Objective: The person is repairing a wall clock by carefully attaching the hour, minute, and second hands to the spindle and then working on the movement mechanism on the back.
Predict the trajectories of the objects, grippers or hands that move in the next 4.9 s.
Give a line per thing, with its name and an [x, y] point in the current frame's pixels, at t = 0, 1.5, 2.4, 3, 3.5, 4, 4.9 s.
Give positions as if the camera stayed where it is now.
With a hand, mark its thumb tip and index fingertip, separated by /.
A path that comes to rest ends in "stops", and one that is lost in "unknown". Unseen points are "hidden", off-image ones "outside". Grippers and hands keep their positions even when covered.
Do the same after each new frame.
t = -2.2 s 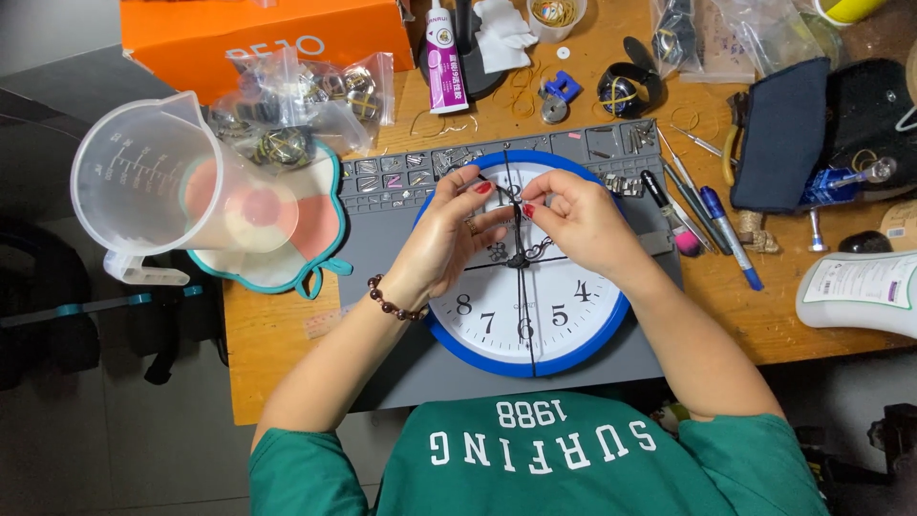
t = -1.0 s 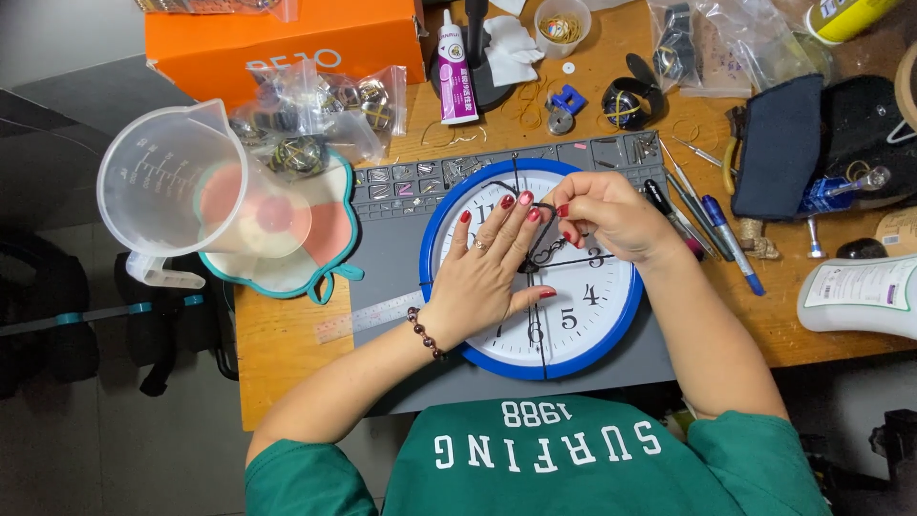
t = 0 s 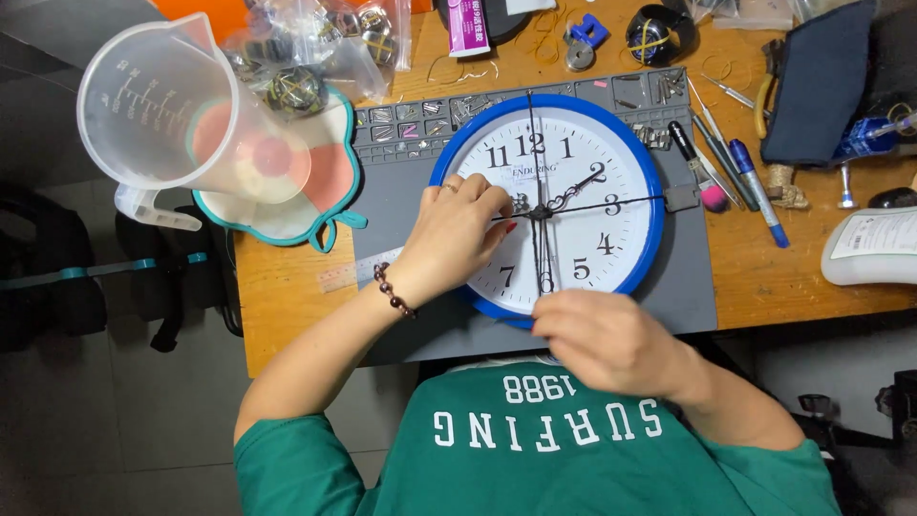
black cord: [539, 280] [513, 211] [611, 250] [593, 210] [600, 197] [596, 201] [589, 208]
left hand: [508, 229]/[506, 216] [504, 214]/[493, 207] [528, 213]/[517, 196] [575, 212]/[576, 208] [587, 206]/[580, 209] [592, 207]/[588, 208] [579, 207]/[577, 207]
right hand: [548, 329]/[529, 324] [532, 206]/[525, 207] [671, 279]/[658, 288] [605, 220]/[599, 206] [615, 210]/[603, 205] [605, 207]/[599, 203] [600, 205]/[599, 191]

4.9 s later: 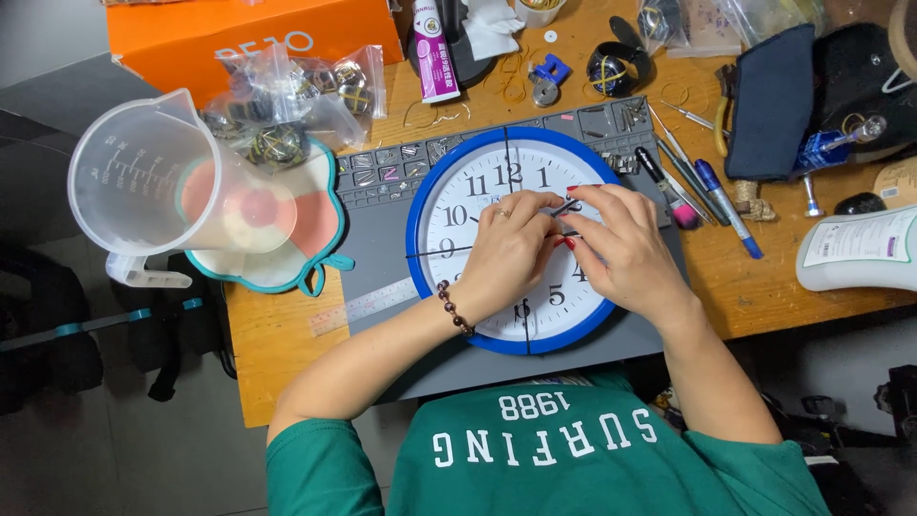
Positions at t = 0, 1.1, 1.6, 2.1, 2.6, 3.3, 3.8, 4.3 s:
black cord: [562, 238] [506, 311] [474, 317] [472, 322] [474, 313] [573, 293] [641, 268] [569, 243]
left hand: [553, 237]/[551, 237] [483, 286]/[491, 293] [494, 263]/[490, 234] [477, 237]/[478, 245] [476, 239]/[479, 243] [473, 229]/[482, 234] [560, 251]/[553, 228] [545, 233]/[543, 234]
right hand: [571, 235]/[568, 222] [547, 340]/[535, 328] [478, 384]/[471, 371] [512, 241]/[507, 232] [525, 211]/[525, 214] [599, 355]/[592, 344] [725, 286]/[721, 291] [586, 243]/[587, 226]

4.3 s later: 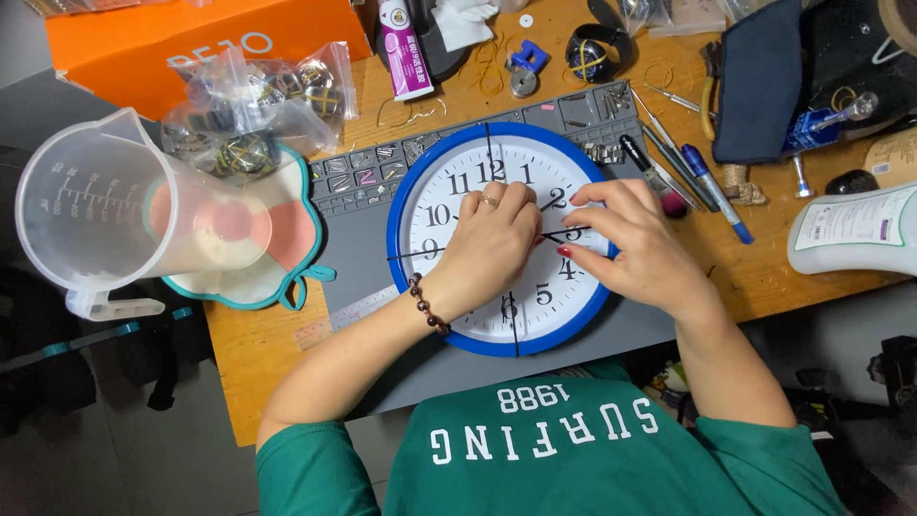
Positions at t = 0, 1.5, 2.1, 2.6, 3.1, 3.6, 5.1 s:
black cord: [553, 241] [432, 316] [346, 255] [345, 255] [343, 261] [355, 261] [605, 243]
left hand: [528, 232]/[526, 233] [392, 374]/[429, 360] [468, 261]/[465, 240] [463, 252]/[459, 248] [460, 240]/[454, 251] [466, 244]/[467, 207] [471, 249]/[488, 213]
right hand: [570, 240]/[571, 224] [569, 211]/[566, 209] [554, 219]/[551, 216] [543, 244]/[530, 242] [493, 242]/[484, 233] [502, 236]/[493, 236] [720, 209]/[734, 202]

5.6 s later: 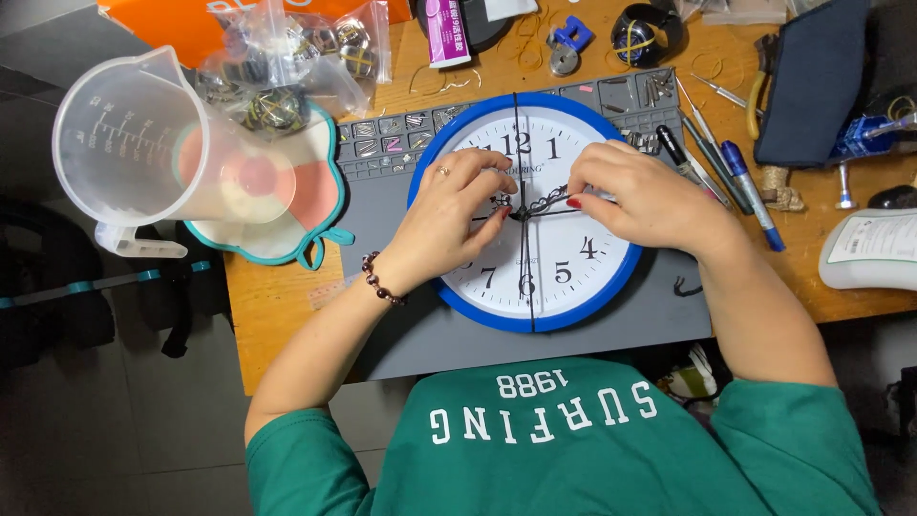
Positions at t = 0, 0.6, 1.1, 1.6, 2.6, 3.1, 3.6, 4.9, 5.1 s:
black cord: [573, 204] [575, 209] [571, 217] [551, 218] [576, 240] [566, 251] [628, 288] [622, 323] [689, 145]
left hand: [501, 214]/[510, 194] [549, 226]/[553, 208] [557, 208]/[543, 220] [485, 153]/[501, 148] [526, 273]/[506, 281] [524, 268]/[514, 279] [515, 261]/[511, 268] outside/[561, 503] [528, 291]/[522, 284]
right hand: [580, 196]/[580, 196] [594, 195]/[581, 205] [560, 231]/[570, 213] [558, 209]/[563, 220] [583, 261]/[586, 247] [567, 255]/[572, 255] [544, 294]/[535, 292] [682, 250]/[637, 233] [759, 146]/[738, 133]

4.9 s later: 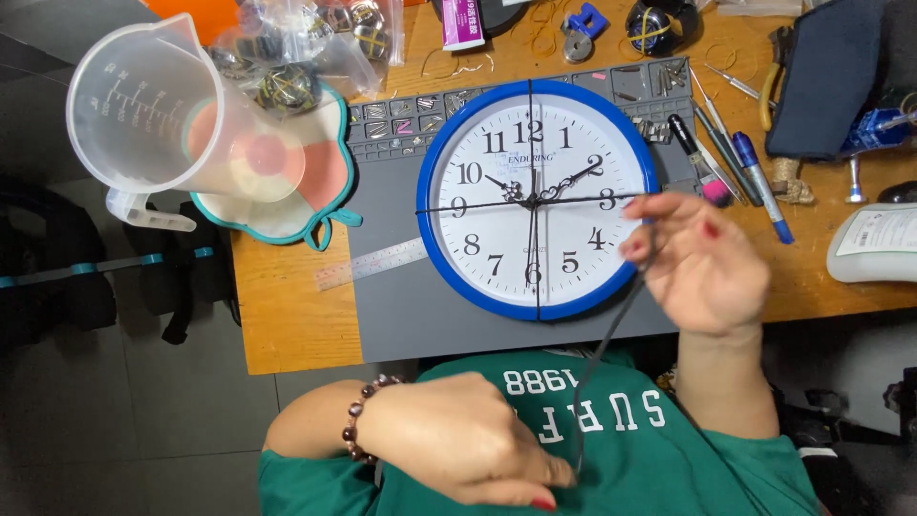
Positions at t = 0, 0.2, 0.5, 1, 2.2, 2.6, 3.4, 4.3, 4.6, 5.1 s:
black cord: [630, 301] [700, 131] [702, 128] [653, 149] [644, 155] [645, 147] [450, 202] [424, 264] [429, 275] [421, 275]
left hand: [544, 493]/[564, 478] [536, 268]/[531, 262] [562, 211]/[564, 196] [556, 200]/[554, 186] [537, 206]/[553, 195] [527, 207]/[544, 197] [458, 137]/[449, 152] [500, 208]/[501, 190] [495, 206]/[496, 199] [488, 213]/[499, 195]
right hand: [692, 230]/[647, 214] [770, 132]/[750, 118] [779, 121]/[761, 104] [634, 186]/[627, 170] [569, 212]/[570, 201] [572, 218]/[568, 196] [609, 420]/[604, 409] [641, 68]/[609, 116] [629, 73]/[596, 118] [543, 181]/[534, 171]

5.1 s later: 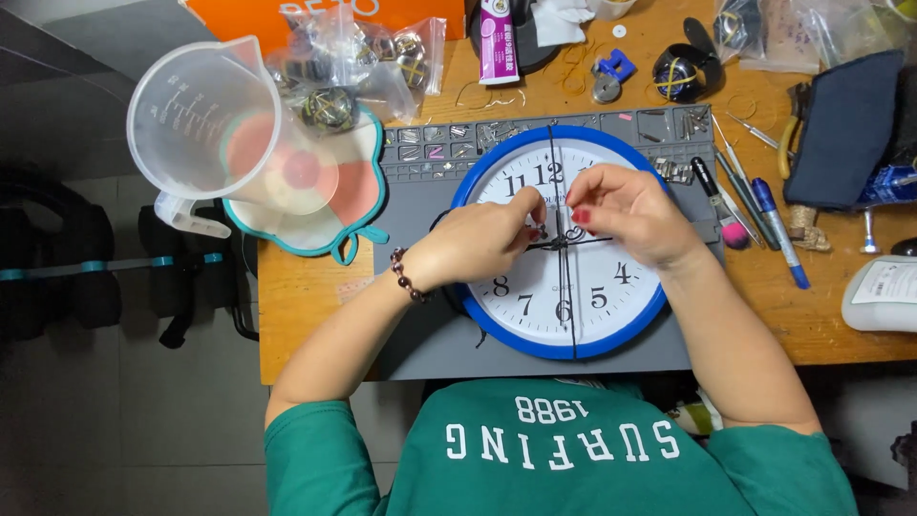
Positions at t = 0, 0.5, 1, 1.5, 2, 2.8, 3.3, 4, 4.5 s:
black cord: [450, 294] [452, 290] [450, 290] [450, 292] [448, 293] [448, 299] [703, 262] [518, 165] [519, 154]
left hand: [521, 238]/[532, 221] [524, 232]/[536, 221] [524, 232]/[536, 223] [525, 231]/[534, 221] [523, 228]/[534, 219] [517, 220]/[531, 211] [526, 227]/[531, 224] [508, 163]/[506, 151] [514, 152]/[517, 172]
right hand: [577, 211]/[568, 200] [678, 127]/[654, 152] [673, 128]/[656, 146] [644, 208]/[647, 138] [652, 211]/[658, 144] [538, 245]/[529, 247] [820, 290]/[816, 277] [601, 145]/[592, 137] [584, 179]/[569, 186]

